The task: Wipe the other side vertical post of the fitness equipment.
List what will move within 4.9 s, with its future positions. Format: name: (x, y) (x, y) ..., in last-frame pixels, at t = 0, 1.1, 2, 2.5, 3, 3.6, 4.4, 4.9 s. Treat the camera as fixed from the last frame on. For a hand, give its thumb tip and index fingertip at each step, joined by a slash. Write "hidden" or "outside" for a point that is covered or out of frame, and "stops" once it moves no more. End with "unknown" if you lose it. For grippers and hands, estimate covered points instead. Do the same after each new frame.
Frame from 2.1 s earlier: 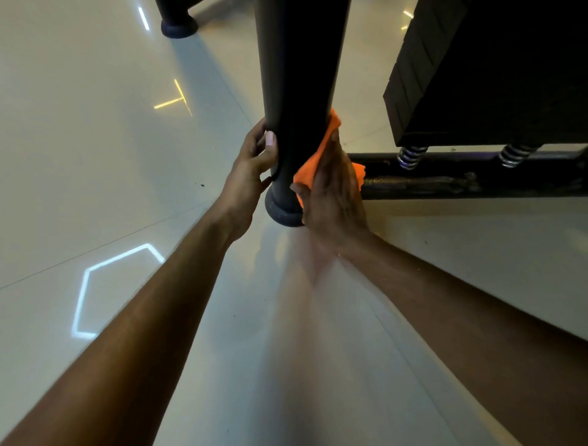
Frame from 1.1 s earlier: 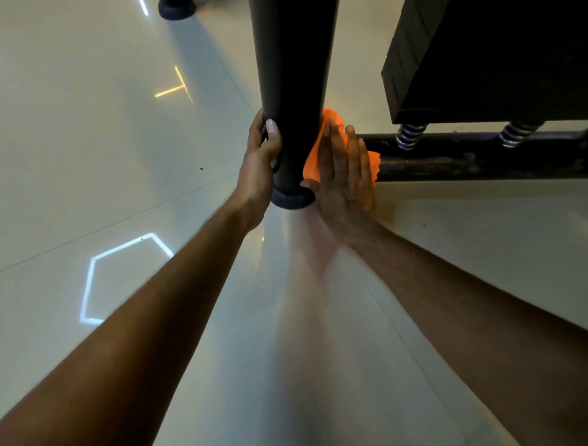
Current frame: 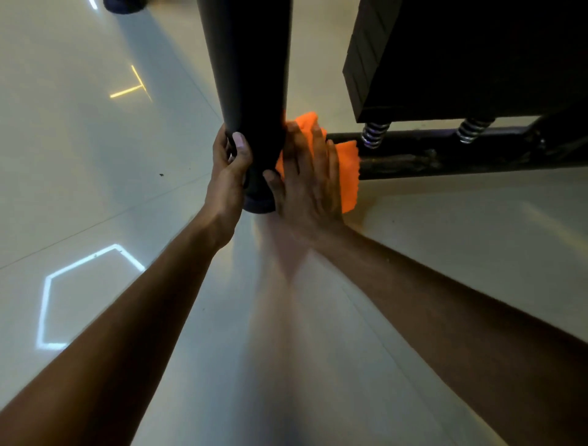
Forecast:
orange cleaning cloth: (321, 162) (331, 151) (462, 230) (412, 159) (403, 162) (409, 158) (414, 153) (421, 153)
left hand: (239, 134)/(237, 121) (258, 153)/(236, 130) (399, 191)/(372, 154) (362, 155)/(357, 134) (357, 156)/(352, 131) (354, 159)/(352, 131) (347, 150)/(354, 129) (364, 155)/(353, 132)
right hand: (272, 165)/(291, 126) (311, 179)/(317, 133) (468, 182)/(465, 158) (379, 186)/(406, 133) (393, 152)/(408, 124) (399, 167)/(417, 129) (401, 158)/(418, 127) (404, 159)/(417, 127)

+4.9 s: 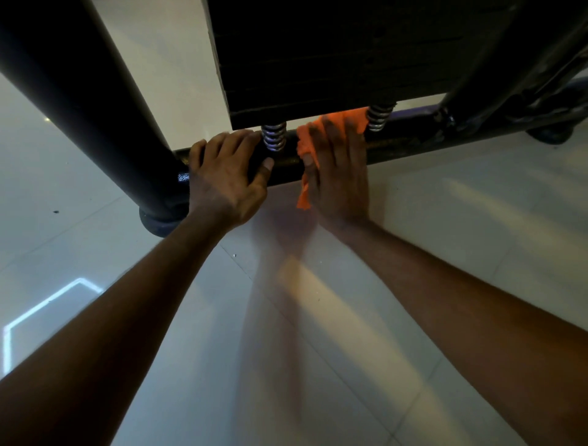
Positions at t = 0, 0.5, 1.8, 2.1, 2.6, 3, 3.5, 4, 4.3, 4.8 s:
orange cleaning cloth: (329, 149) (328, 153) (418, 138) (418, 134) (406, 140) (406, 138) (418, 136) (411, 133) (423, 131) (449, 157)
left hand: (267, 160)/(256, 135) (273, 168)/(254, 134) (369, 151)/(355, 121) (367, 149)/(353, 117) (368, 148)/(354, 118) (369, 148)/(355, 118) (368, 148)/(355, 116) (369, 149)/(355, 118) (368, 150)/(356, 119) (379, 162)/(368, 129)
right hand: (313, 157)/(320, 122) (321, 165)/(318, 126) (406, 139)/(416, 108) (417, 132)/(431, 102) (394, 138)/(402, 109) (393, 143)/(401, 112) (417, 134)/(428, 101) (394, 140)/(402, 109) (417, 128)/(423, 98) (458, 142)/(458, 119)

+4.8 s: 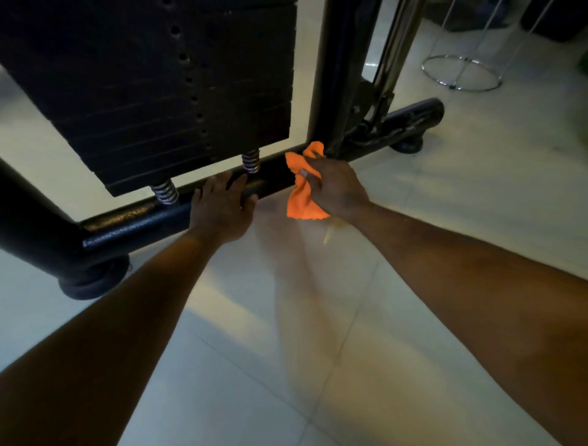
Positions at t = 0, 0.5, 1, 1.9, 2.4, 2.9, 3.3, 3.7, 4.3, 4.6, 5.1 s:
orange cleaning cloth: (305, 182) (359, 167) (352, 152) (353, 145) (360, 141) (358, 137) (386, 143) (427, 134) (397, 122) (390, 124) (391, 125)
left hand: (254, 196)/(244, 172) (327, 164)/(316, 140) (323, 163)/(301, 141) (322, 161)/(301, 140) (324, 161)/(297, 139) (316, 166)/(293, 146) (329, 163)/(302, 145) (389, 144)/(375, 131) (362, 149)/(359, 119) (368, 145)/(359, 121) (367, 146)/(360, 120)
right hand: (304, 171)/(304, 154) (359, 154)/(357, 141) (349, 150)/(353, 130) (347, 147)/(348, 128) (351, 142)/(346, 137) (362, 145)/(354, 132) (389, 140)/(370, 138) (429, 126)/(422, 116) (387, 127)/(387, 113) (381, 125)/(386, 111) (378, 126)/(384, 108)

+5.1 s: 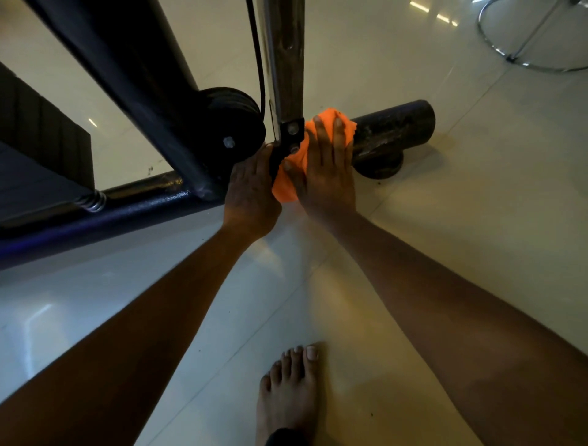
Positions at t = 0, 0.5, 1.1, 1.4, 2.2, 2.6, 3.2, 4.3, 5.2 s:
orange cleaning cloth: (317, 153) (331, 150) (350, 143) (373, 132) (380, 129) (387, 134) (392, 136) (391, 127) (415, 144)
left hand: (273, 181)/(267, 142) (276, 179)/(265, 144) (310, 165)/(266, 140) (316, 162)/(266, 139) (348, 154)/(338, 126) (351, 144)/(340, 120) (345, 146)/(339, 119) (346, 146)/(340, 119) (346, 164)/(345, 136)
right hand: (292, 156)/(314, 124) (311, 163)/(322, 127) (330, 155)/(333, 125) (352, 138)/(359, 109) (366, 137)/(366, 113) (379, 135)/(379, 108) (383, 121)/(391, 100) (394, 117)/(396, 95) (417, 142)/(412, 121)

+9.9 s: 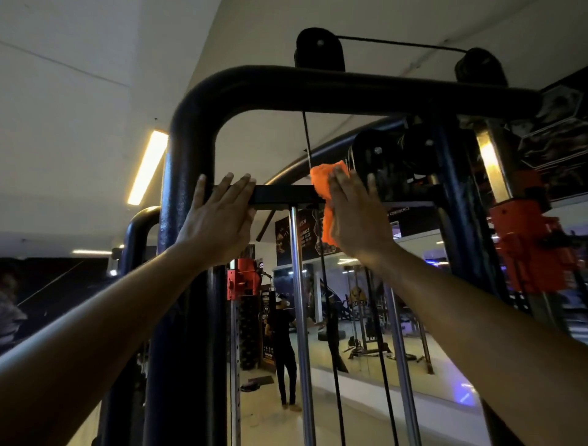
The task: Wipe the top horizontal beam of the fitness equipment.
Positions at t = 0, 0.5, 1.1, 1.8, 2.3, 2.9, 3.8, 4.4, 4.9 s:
orange cleaning cloth: (331, 198) (361, 194) (394, 178) (376, 178) (373, 178) (377, 192) (436, 210) (450, 202) (466, 211)
left hand: (252, 210)/(250, 178) (304, 215)/(295, 181) (363, 205)/(356, 176) (357, 182)/(350, 158) (350, 181)/(342, 162) (351, 181)/(347, 166) (392, 203)/(391, 175) (414, 200)/(404, 175) (444, 178)/(433, 158)
right hand: (330, 206)/(335, 170) (361, 190)/(378, 163) (401, 169)/(397, 149) (373, 180)/(381, 144) (372, 173)/(381, 139) (368, 181)/(372, 148) (434, 190)/(434, 162) (447, 186)/(453, 149) (451, 205)/(472, 167)

